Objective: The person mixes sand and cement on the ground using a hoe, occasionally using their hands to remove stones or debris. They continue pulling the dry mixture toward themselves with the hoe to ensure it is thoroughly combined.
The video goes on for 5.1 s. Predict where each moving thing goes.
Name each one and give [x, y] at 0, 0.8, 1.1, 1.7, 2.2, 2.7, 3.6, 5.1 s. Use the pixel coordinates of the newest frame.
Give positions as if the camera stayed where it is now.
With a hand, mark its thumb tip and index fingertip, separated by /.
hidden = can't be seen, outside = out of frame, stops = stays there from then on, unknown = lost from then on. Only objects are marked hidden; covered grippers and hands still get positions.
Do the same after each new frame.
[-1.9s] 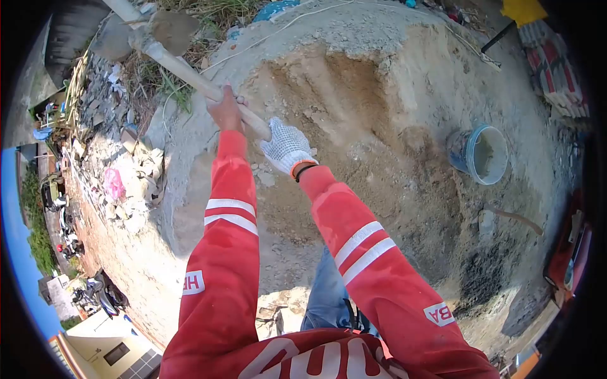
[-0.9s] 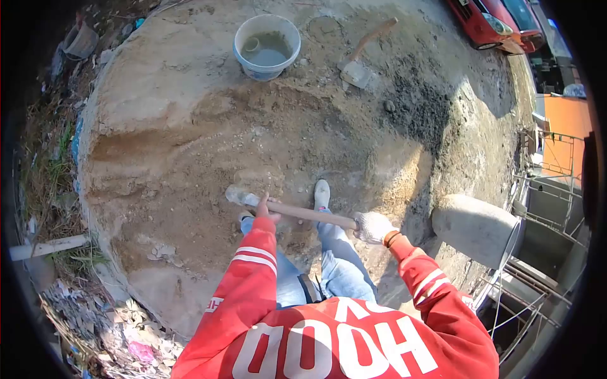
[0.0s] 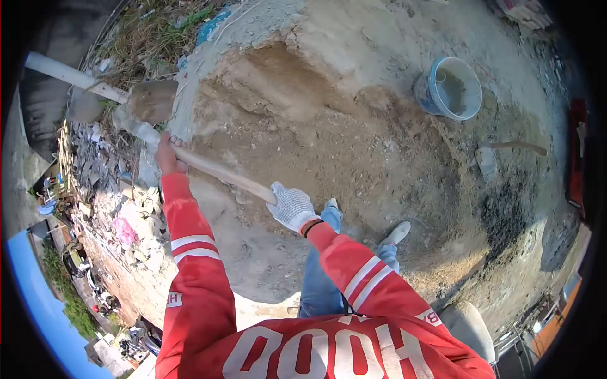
wooden-handled hoe: [192, 158] [325, 177] [420, 254] [373, 215] [145, 111] [281, 156] [441, 270] [431, 270]
left hand: [166, 131]/[168, 135] [338, 176]/[336, 180] [412, 227]/[409, 231] [365, 183]/[362, 191] [153, 100]/[152, 104] [304, 169]/[302, 173] [452, 254]/[447, 258] [435, 250]/[431, 252]
right hand: [272, 206]/[277, 194] [354, 212]/[360, 210] [443, 305]/[446, 301] [398, 268]/[401, 262] [212, 151]/[219, 141] [304, 196]/[309, 195] [451, 316]/[455, 314] [437, 319]/[441, 317]

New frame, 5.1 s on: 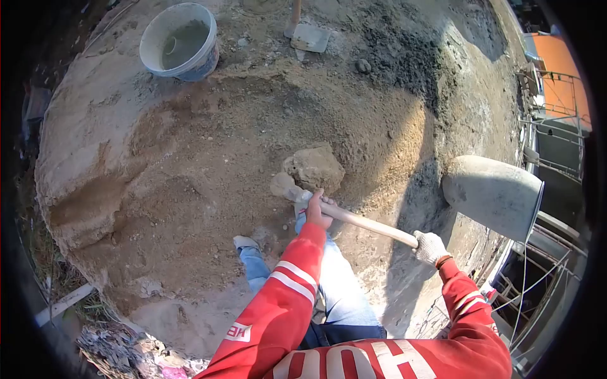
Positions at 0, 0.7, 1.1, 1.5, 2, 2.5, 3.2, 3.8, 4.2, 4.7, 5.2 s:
wooden-handled hoe: [341, 214] [127, 180] [212, 216] [300, 212] [256, 195] [197, 184] [283, 200] [225, 160] [233, 173] [244, 214] [320, 210]
left hand: [322, 190]/[321, 195] [128, 168]/[128, 171] [242, 235]/[240, 239] [281, 187]/[280, 190] [245, 171]/[243, 177] [214, 188]/[204, 191] [278, 179]/[278, 184] [220, 146]/[217, 151] [245, 172]/[242, 177] [261, 225]/[247, 226] [320, 192]/[320, 198]
right hand: [414, 249]/[418, 242] [194, 228]/[201, 216] [236, 258]/[245, 259] [373, 264]/[377, 260] [332, 238]/[335, 228] [226, 224]/[234, 216] [345, 253]/[350, 246] [281, 187]/[282, 181] [269, 208]/[272, 202] [273, 269]/[282, 263] [385, 268]/[389, 262]

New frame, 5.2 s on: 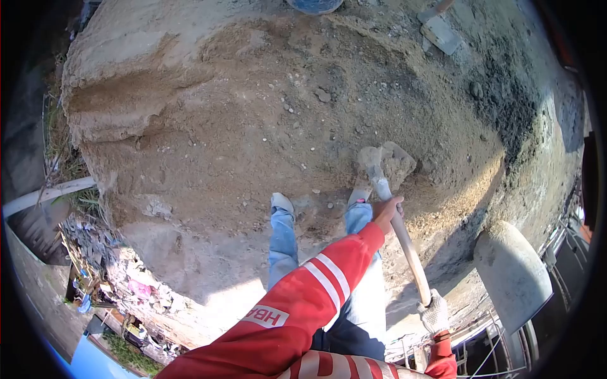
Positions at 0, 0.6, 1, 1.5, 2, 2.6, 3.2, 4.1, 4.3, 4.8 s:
wooden-handled hoe: [394, 216] [286, 56] [211, 189] [245, 198] [414, 253] [184, 87] [230, 156] [396, 264] [338, 259] [232, 272]
left hand: [402, 197]/[400, 203] [249, 78]/[232, 60] [228, 215]/[217, 209] [248, 168]/[246, 172] [418, 226]/[412, 229] [184, 69]/[177, 70] [250, 170]/[243, 169] [385, 225]/[379, 234] [312, 198]/[304, 207] [115, 176]/[120, 194]
right hand: [421, 303]/[428, 299] [244, 172]/[246, 170] [215, 249]/[216, 256] [258, 267]/[268, 276] [441, 313]/[450, 306] [226, 167]/[236, 162] [234, 220]/[240, 225] [428, 309]/[434, 305] [382, 311]/[383, 305] [380, 294]/[379, 280]

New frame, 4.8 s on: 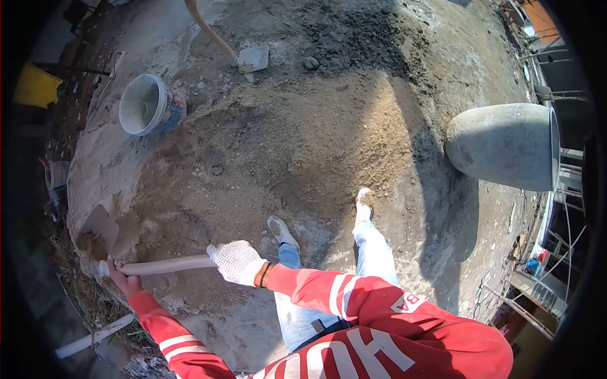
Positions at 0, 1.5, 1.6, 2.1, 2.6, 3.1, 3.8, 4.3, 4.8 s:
wooden-handled hoe: [144, 268] [342, 153] [349, 165] [340, 166] [317, 138] [398, 152] [383, 91] [389, 182] [347, 153]
left hand: [110, 257]/[114, 264] [346, 158]/[340, 160] [358, 174]/[351, 175] [369, 192]/[363, 194] [335, 145]/[325, 148] [386, 142]/[385, 146] [392, 81]/[388, 85] [408, 191]/[401, 192] [370, 150]/[366, 154]
right hand: [223, 261]/[219, 253] [361, 205]/[364, 203] [369, 221]/[370, 222] [356, 246]/[361, 238] [356, 167]/[353, 160] [442, 174]/[441, 170] [411, 144]/[411, 135] [418, 236]/[422, 234] [393, 197]/[393, 192]

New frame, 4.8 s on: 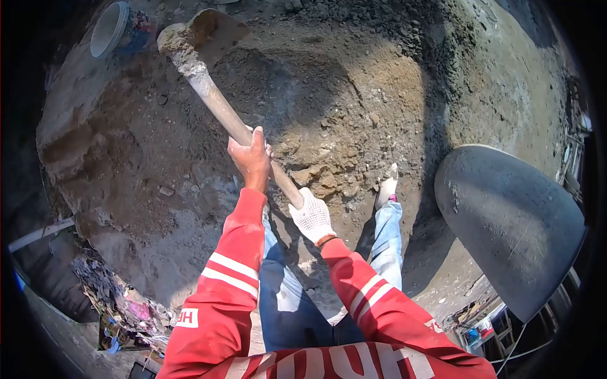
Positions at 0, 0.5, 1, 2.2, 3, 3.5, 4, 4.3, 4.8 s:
wooden-handled hoe: [232, 123] [364, 176] [385, 154] [293, 69] [313, 221] [334, 99] [399, 181] [362, 156] [284, 169]
left hand: [261, 129]/[253, 133] [361, 157]/[356, 161] [425, 143]/[415, 145] [315, 63]/[299, 61] [330, 245]/[326, 246] [347, 109]/[332, 104] [407, 175]/[404, 173] [394, 157]/[387, 152] [292, 166]/[282, 162]
right hand: [292, 207]/[299, 200] [385, 256]/[385, 259] [406, 234]/[412, 230] [312, 159]/[320, 155] [331, 295]/[338, 291] [348, 171]/[353, 168] [414, 259]/[419, 256] [397, 230]/[403, 223] [298, 249]/[304, 247]

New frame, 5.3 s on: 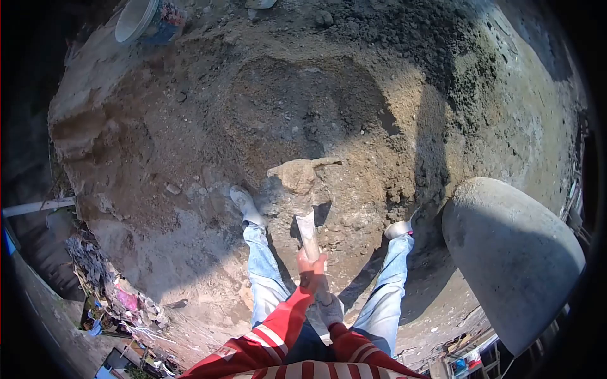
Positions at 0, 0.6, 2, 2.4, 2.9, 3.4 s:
wooden-handled hoe: [309, 240] [329, 169] [434, 172] [439, 162] [400, 104] [443, 195]
left hand: [325, 254]/[319, 251] [336, 168]/[327, 165] [435, 171]/[433, 173] [455, 177]/[447, 175] [390, 91]/[380, 93] [456, 216]/[442, 205]
right hand: [318, 301]/[325, 299] [329, 242]/[336, 241] [460, 229]/[464, 226] [440, 237]/[445, 235] [437, 144]/[436, 144] [437, 268]/[444, 267]

